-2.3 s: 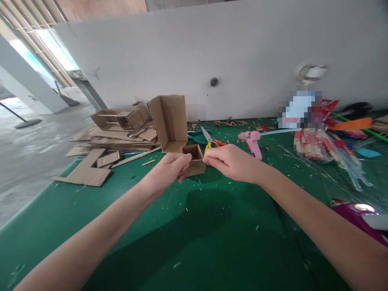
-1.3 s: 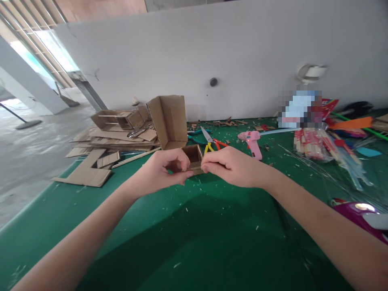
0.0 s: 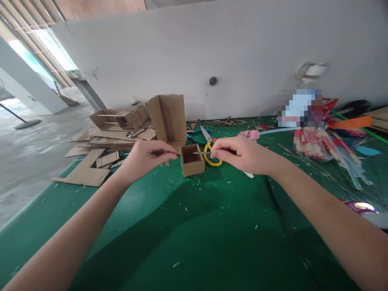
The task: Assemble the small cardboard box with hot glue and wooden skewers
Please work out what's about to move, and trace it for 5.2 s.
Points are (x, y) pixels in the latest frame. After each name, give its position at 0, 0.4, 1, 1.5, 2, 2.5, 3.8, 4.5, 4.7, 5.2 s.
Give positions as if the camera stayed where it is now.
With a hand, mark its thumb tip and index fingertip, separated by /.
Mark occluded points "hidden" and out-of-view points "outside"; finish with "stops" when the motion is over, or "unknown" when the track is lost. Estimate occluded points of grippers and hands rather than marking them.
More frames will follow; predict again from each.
small cardboard box: (193, 160) (193, 160) (193, 160) (196, 157) (197, 173) (200, 175) stops
short wooden skewer: (196, 154) (209, 151) (213, 149) (227, 134) (209, 153) (205, 159) (204, 166) stops
left hand: (176, 155)/(175, 156) (133, 244)/(163, 234) (149, 218)/(156, 183) (201, 172)/(200, 138) (197, 190)/(187, 147) (203, 189)/(198, 156) (204, 186)/(198, 168) (202, 185)/(200, 172) stops
right hand: (212, 153)/(215, 161) (219, 152)/(224, 161) (222, 151)/(221, 157) (222, 135)/(222, 139) (207, 146)/(203, 147) (201, 157)/(197, 145) (205, 161)/(204, 149) (200, 161)/(197, 151) (199, 162)/(196, 152) (199, 164)/(197, 154)

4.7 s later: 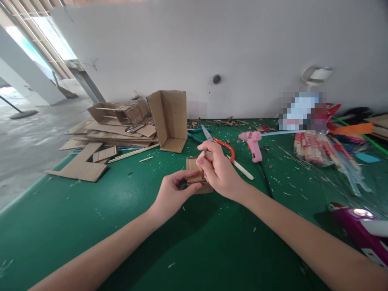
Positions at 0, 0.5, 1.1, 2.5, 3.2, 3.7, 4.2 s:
small cardboard box: (198, 175) (198, 176) (199, 176) (199, 176) (199, 176) (192, 163) (190, 153)
short wooden skewer: (204, 165) (204, 166) (205, 167) (200, 176) (201, 176) (203, 157) (203, 157)
left hand: (203, 185)/(201, 172) (202, 185)/(201, 172) (203, 185)/(200, 172) (201, 184)/(201, 173) (200, 182)/(200, 172) (193, 183)/(191, 158) (182, 173)/(170, 144)
right hand: (200, 161)/(197, 150) (200, 163)/(199, 152) (200, 163)/(199, 153) (201, 171)/(199, 174) (200, 171)/(199, 177) (213, 148)/(209, 149) (216, 152)/(213, 151)

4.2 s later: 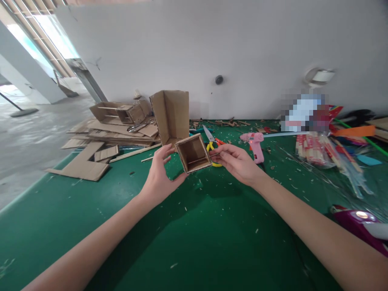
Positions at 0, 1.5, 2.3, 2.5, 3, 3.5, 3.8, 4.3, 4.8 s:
small cardboard box: (193, 154) (194, 167) (186, 169) stops
short wooden skewer: (207, 158) (201, 171) (195, 176) (194, 174) (191, 174) stops
left hand: (185, 173)/(173, 144) (183, 182)/(186, 150) (183, 184)/(181, 154) stops
right hand: (220, 153)/(217, 152) (210, 168)/(209, 172) (205, 175)/(206, 182) (206, 175)/(207, 182) (208, 175)/(204, 179) (208, 176)/(202, 178) stops

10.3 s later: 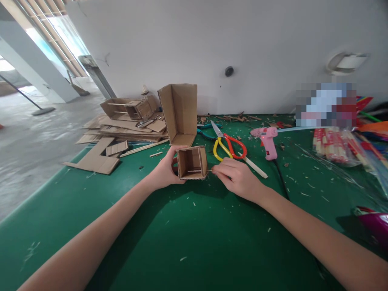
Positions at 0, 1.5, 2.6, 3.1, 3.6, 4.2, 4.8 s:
small cardboard box: (192, 163) (194, 163) (194, 164) (194, 163) (193, 164) (197, 167) (199, 168)
left hand: (189, 181)/(188, 150) (190, 181)/(188, 150) (194, 182)/(189, 151) (192, 181)/(188, 150) (193, 182)/(188, 151) (197, 186)/(192, 151) (200, 185)/(194, 152)
right hand: (215, 172)/(212, 176) (215, 170)/(212, 175) (213, 169)/(213, 179) (212, 170)/(210, 175) (216, 171)/(218, 182) (212, 177)/(216, 184) (213, 175)/(215, 179)

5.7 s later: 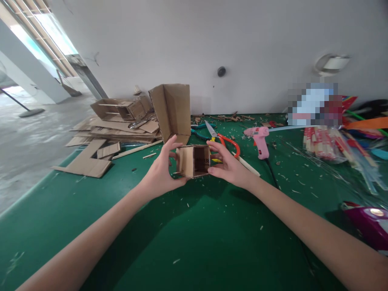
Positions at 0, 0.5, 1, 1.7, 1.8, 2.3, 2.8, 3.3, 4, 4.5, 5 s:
small cardboard box: (194, 161) (188, 164) (203, 149) (200, 168) (200, 168) (200, 172) (200, 170) (193, 189) (198, 177) stops
short wooden skewer: (202, 167) (183, 165) (218, 152) (202, 168) (202, 168) (203, 167) (264, 112) (221, 147) (215, 149) (208, 152) (204, 154)
left hand: (186, 178)/(179, 139) (190, 177)/(182, 143) (185, 167)/(173, 136) (201, 188)/(194, 153) (201, 189)/(194, 154) (202, 187)/(204, 159) (203, 186)/(201, 159) (186, 152)/(185, 162) (197, 193)/(196, 154) (197, 194)/(200, 161) (200, 197)/(201, 163)
right hand: (208, 170)/(205, 144) (199, 185)/(194, 146) (204, 164)/(209, 128) (202, 186)/(194, 149) (203, 187)/(196, 151) (201, 161)/(202, 169) (283, 81)/(273, 100) (225, 128)/(222, 138) (213, 137)/(212, 144) (208, 143)/(207, 149) (201, 146)/(204, 153)

